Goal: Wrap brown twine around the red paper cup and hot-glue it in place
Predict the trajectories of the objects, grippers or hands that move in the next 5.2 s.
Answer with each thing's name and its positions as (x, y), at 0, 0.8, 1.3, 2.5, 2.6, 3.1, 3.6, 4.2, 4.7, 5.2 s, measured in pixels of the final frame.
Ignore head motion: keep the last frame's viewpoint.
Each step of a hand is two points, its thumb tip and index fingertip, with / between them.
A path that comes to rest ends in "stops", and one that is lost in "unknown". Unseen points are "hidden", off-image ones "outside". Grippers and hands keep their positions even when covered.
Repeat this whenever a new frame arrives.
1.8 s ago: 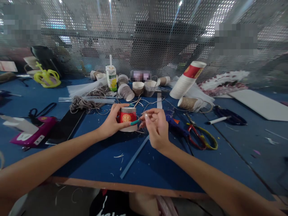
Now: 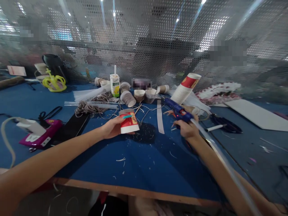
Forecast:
red paper cup with twine wrapping: (129, 121) (132, 123) (131, 123) (133, 125) (133, 126) stops
blue hot glue gun: (179, 111) (164, 129) (160, 131) (160, 136) (160, 137) (161, 138) (161, 138) (162, 138) (163, 138) (165, 139)
left hand: (126, 118)/(132, 115) (134, 132)/(133, 116) (134, 131)/(132, 116) (134, 134)/(135, 118) (135, 135)/(135, 119) (137, 140)/(136, 120) (137, 140)/(137, 121) (136, 139)/(137, 121) (134, 139)/(136, 122) (131, 137)/(138, 122)
right hand: (173, 118)/(173, 118) (151, 132)/(153, 138) (149, 133)/(155, 141) (152, 135)/(154, 139) (152, 136)/(155, 140) (153, 137)/(155, 141) (154, 137)/(157, 141) (154, 136)/(160, 141) stops

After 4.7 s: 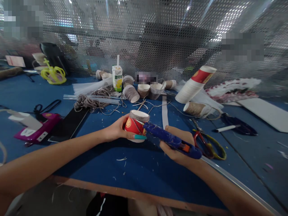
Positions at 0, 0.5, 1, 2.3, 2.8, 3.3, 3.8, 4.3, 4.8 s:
blue hot glue gun: (171, 139) (174, 140) (175, 141) (177, 141) (176, 141) (178, 141) (179, 141) stops
left hand: (138, 139)/(141, 119) (135, 137)/(142, 120) (133, 137)/(141, 122) (132, 135)/(141, 122) (134, 137)/(143, 123) (132, 135)/(141, 121) (130, 133)/(141, 120) (129, 130)/(141, 119) (127, 130)/(142, 118)
right hand: (162, 137)/(168, 143) (163, 137)/(169, 144) (164, 138)/(170, 145) (168, 138)/(174, 146) (164, 139)/(170, 145) (166, 139)/(174, 145) (167, 139)/(175, 145) (169, 138)/(175, 145) (169, 135)/(176, 145)

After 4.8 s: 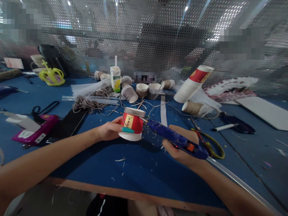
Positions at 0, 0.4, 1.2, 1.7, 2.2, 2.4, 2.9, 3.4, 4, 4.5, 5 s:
right hand: (166, 135)/(174, 144) (167, 135)/(175, 144) (167, 135)/(174, 143) (167, 135)/(174, 144) (167, 135)/(176, 144) (168, 135)/(176, 144) (169, 135)/(178, 144) (170, 136)/(177, 145) (165, 136)/(165, 143) (166, 136)/(175, 145) (168, 135)/(177, 146)

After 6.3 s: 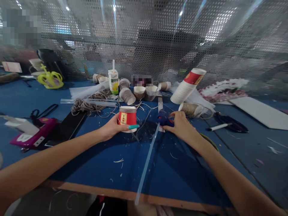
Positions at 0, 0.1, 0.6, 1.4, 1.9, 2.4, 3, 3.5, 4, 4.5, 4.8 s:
left hand: (132, 127)/(130, 116) (134, 129)/(130, 117) (137, 134)/(129, 114) (133, 128)/(126, 119) (134, 127)/(126, 118) stops
right hand: (161, 124)/(169, 115) (161, 125)/(169, 113) (149, 144)/(140, 136) (134, 151)/(131, 141) (134, 148)/(132, 139) (138, 146)/(135, 139) (142, 144)/(139, 139) (147, 142)/(144, 141) (148, 140)/(146, 141) (152, 136)/(149, 140) (156, 134)/(149, 138)

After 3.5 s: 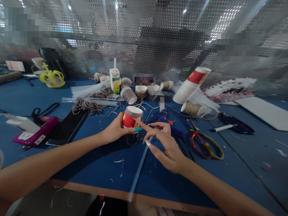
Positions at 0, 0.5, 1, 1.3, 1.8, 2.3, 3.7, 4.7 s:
red paper cup with twine wrapping: (132, 119) (132, 119) (132, 120) (132, 119) (134, 121) (133, 120) (133, 120) (135, 125)
left hand: (138, 129)/(131, 116) (137, 130)/(133, 117) (137, 131)/(135, 116) (136, 129)/(134, 115) (137, 134)/(137, 118) (137, 131)/(133, 118) (137, 129)/(129, 121) (131, 131)/(140, 121)
right hand: (148, 143)/(146, 141) (149, 140)/(147, 141) (154, 137)/(150, 140) (158, 134)/(150, 139) (151, 140)/(147, 142) (162, 137)/(147, 125) (142, 146)/(137, 137) (161, 143)/(153, 145)

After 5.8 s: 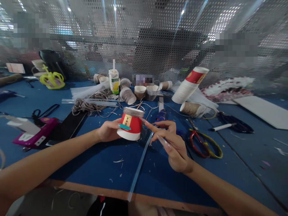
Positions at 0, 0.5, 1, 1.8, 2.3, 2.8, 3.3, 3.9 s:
red paper cup with twine wrapping: (131, 124) (131, 126) (129, 124) (128, 123) (132, 127) (128, 121) (128, 119) (128, 117)
left hand: (123, 127)/(136, 121) (128, 137)/(139, 124) (123, 131)/(138, 121) (121, 129)/(136, 121) (124, 132)/(138, 123) (121, 124)/(135, 118) (129, 128)/(130, 112) (125, 123)/(132, 115)
right hand: (161, 140)/(152, 143) (155, 150)/(148, 149) (159, 145)/(150, 146) (171, 132)/(162, 144) (160, 144)/(152, 148) (167, 129)/(157, 140) (165, 120)/(169, 116) (165, 124)/(167, 117)

